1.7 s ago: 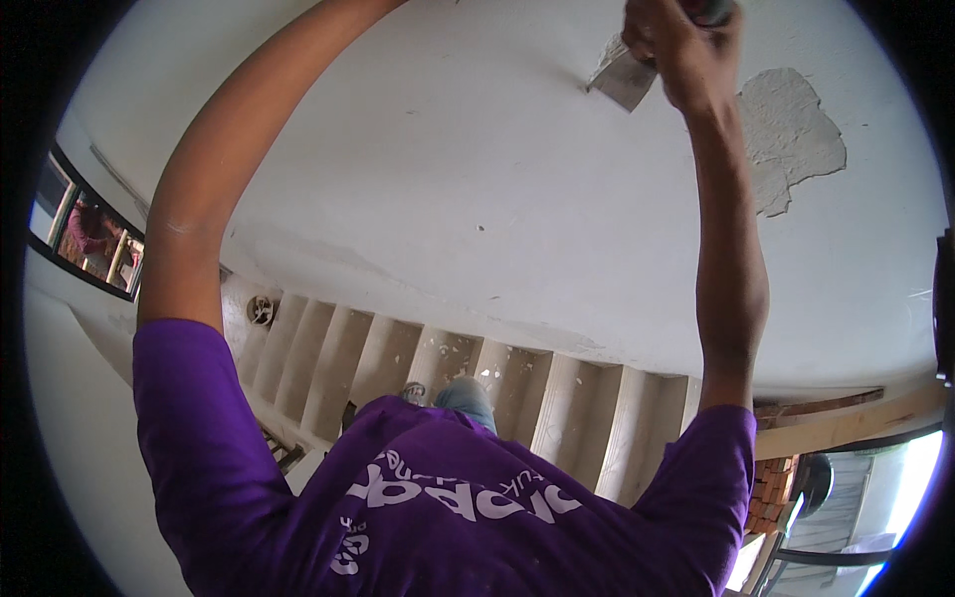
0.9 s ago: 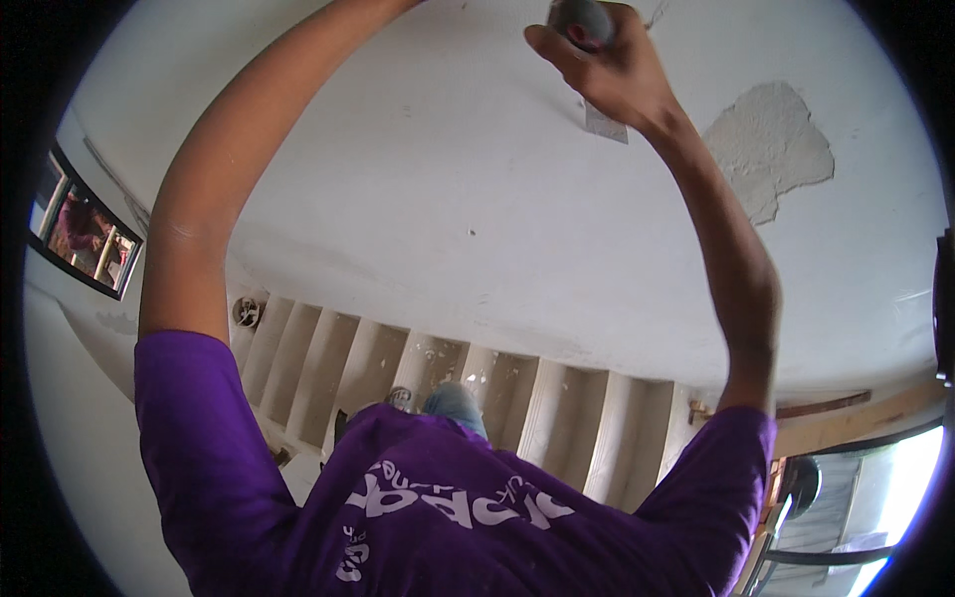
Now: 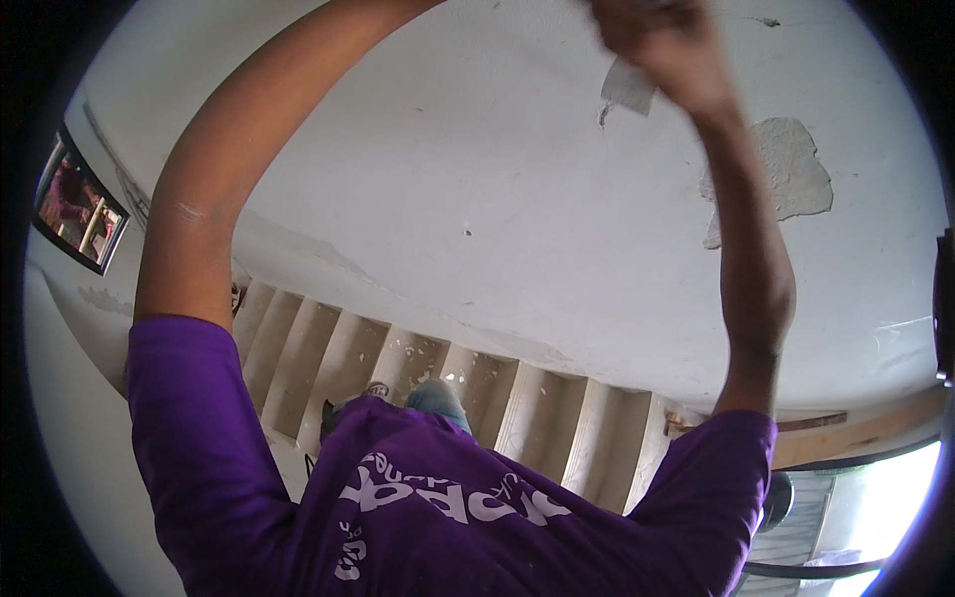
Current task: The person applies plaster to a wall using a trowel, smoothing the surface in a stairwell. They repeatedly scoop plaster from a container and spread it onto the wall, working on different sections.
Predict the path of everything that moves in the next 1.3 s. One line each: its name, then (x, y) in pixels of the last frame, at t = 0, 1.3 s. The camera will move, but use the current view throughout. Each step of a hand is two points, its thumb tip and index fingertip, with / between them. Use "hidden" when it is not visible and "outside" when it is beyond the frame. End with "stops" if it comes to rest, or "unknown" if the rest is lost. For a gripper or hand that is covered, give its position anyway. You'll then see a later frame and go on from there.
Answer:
metal putty knife with red and black handle: (639, 57) (596, 61)
right hand: outside (548, 24)/(576, 28)

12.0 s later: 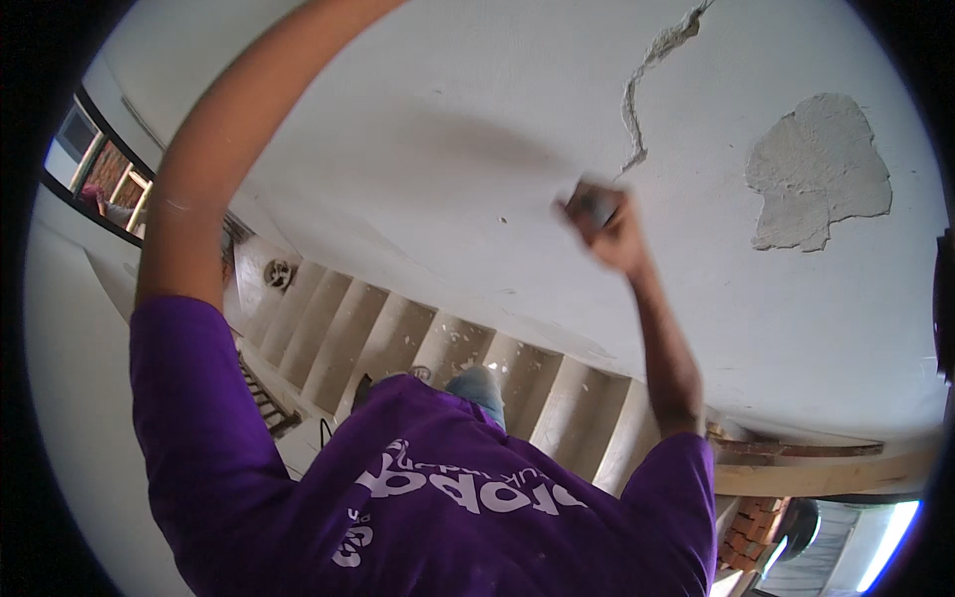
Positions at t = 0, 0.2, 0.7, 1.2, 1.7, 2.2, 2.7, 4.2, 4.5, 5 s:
metal putty knife with red and black handle: (595, 206) (512, 307) (527, 389) (564, 266) (539, 235) (527, 251) (536, 273) (508, 258) (460, 255) (471, 296)
right hand: (564, 211)/(575, 222) (488, 310)/(501, 322) (537, 371)/(533, 377) (564, 283)/(572, 265) (535, 249)/(539, 231) (535, 269)/(538, 252) (534, 274)/(532, 270) (510, 271)/(518, 277) (463, 254)/(445, 264) (473, 296)/(459, 309)

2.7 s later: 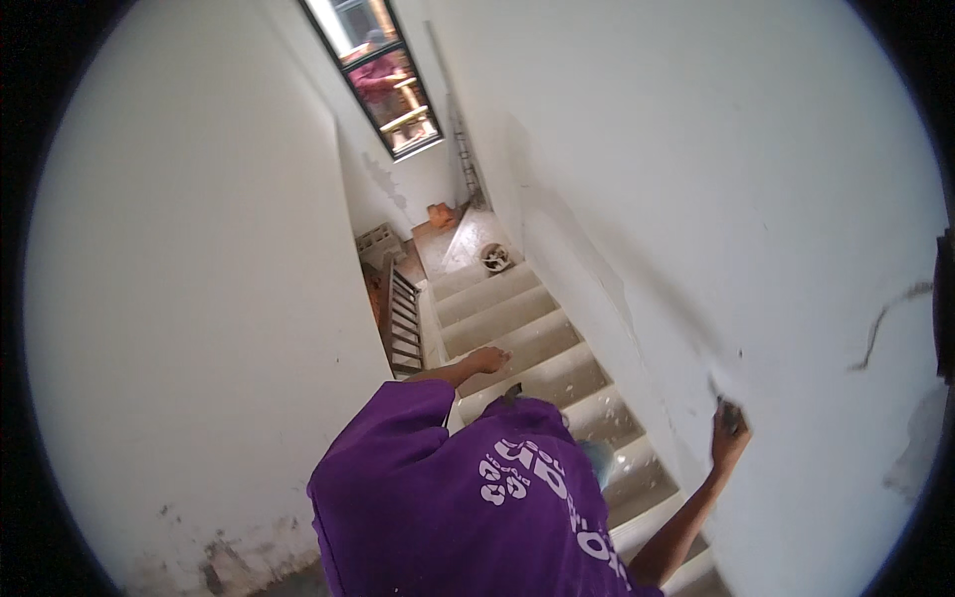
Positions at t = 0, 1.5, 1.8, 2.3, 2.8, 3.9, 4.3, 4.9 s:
metal putty knife with red and black handle: (725, 407) (711, 381) (678, 355) (667, 395) (739, 387) (733, 395) (675, 367) (692, 356)
left hand: (506, 358)/(504, 354) (479, 371)/(468, 378) (487, 343)/(481, 350) (483, 360)/(474, 367) (524, 373)/(517, 378) (462, 375)/(454, 389) (515, 326)/(509, 337) (460, 357)/(460, 359)
right hand: (723, 408)/(724, 403) (707, 393)/(707, 402) (682, 355)/(663, 354) (670, 396)/(652, 398) (736, 408)/(744, 394) (727, 410)/(735, 403) (672, 367)/(665, 359) (697, 352)/(692, 349)

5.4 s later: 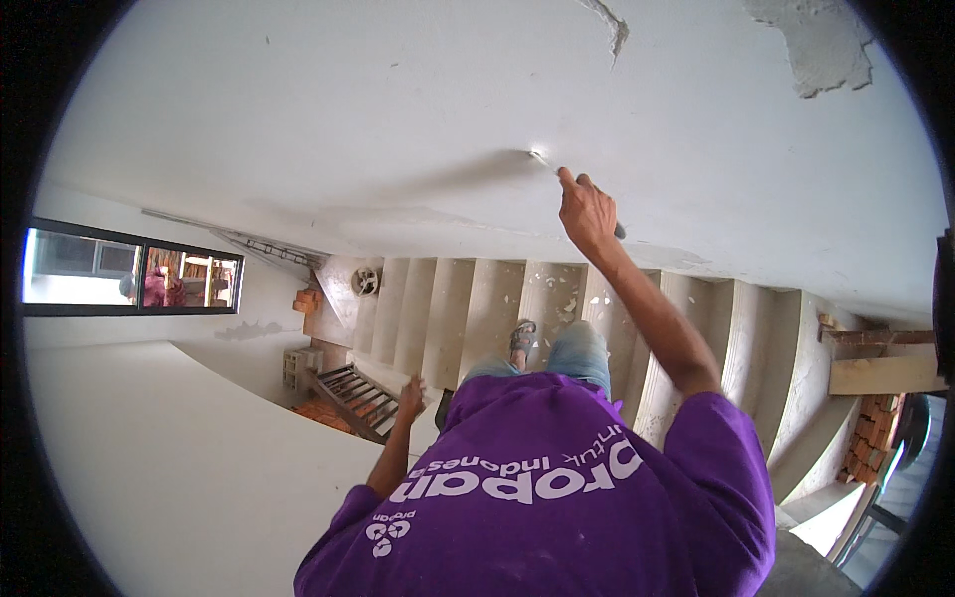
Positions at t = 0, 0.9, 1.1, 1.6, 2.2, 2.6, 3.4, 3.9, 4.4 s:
metal putty knife with red and black handle: (567, 181) (704, 381) (661, 436) (671, 449) (764, 488) (780, 478) (809, 458) hidden hidden
left hand: (415, 373)/(421, 379) (495, 233)/(488, 241) (565, 290)/(548, 292) (662, 308)/(647, 311) (821, 375)/(814, 374) (749, 341)/(740, 332) unknown
right hand: (570, 189)/(566, 178) (698, 380)/(699, 372) (656, 434)/(648, 432) (665, 450)/(656, 452) (763, 484)/(755, 490) (734, 491)/(726, 493) (810, 455)/(801, 459) (823, 438)/(814, 441) (851, 419)/(842, 423)

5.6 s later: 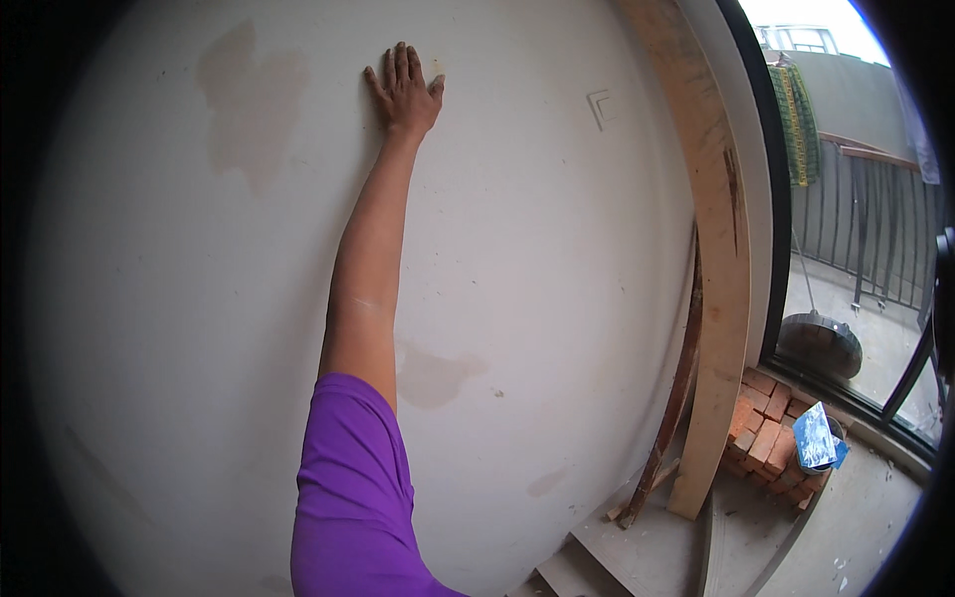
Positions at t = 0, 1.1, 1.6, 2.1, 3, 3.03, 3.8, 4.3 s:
left hand: (439, 78)/(414, 48) (316, 269)/(305, 227) stops
right hand: (661, 580)/(666, 583) (447, 116)/(445, 92) (434, 107)/(435, 89) (449, 96)/(450, 79) (450, 99)/(447, 86) (449, 96)/(447, 83) (456, 92)/(463, 76) (440, 106)/(438, 83)

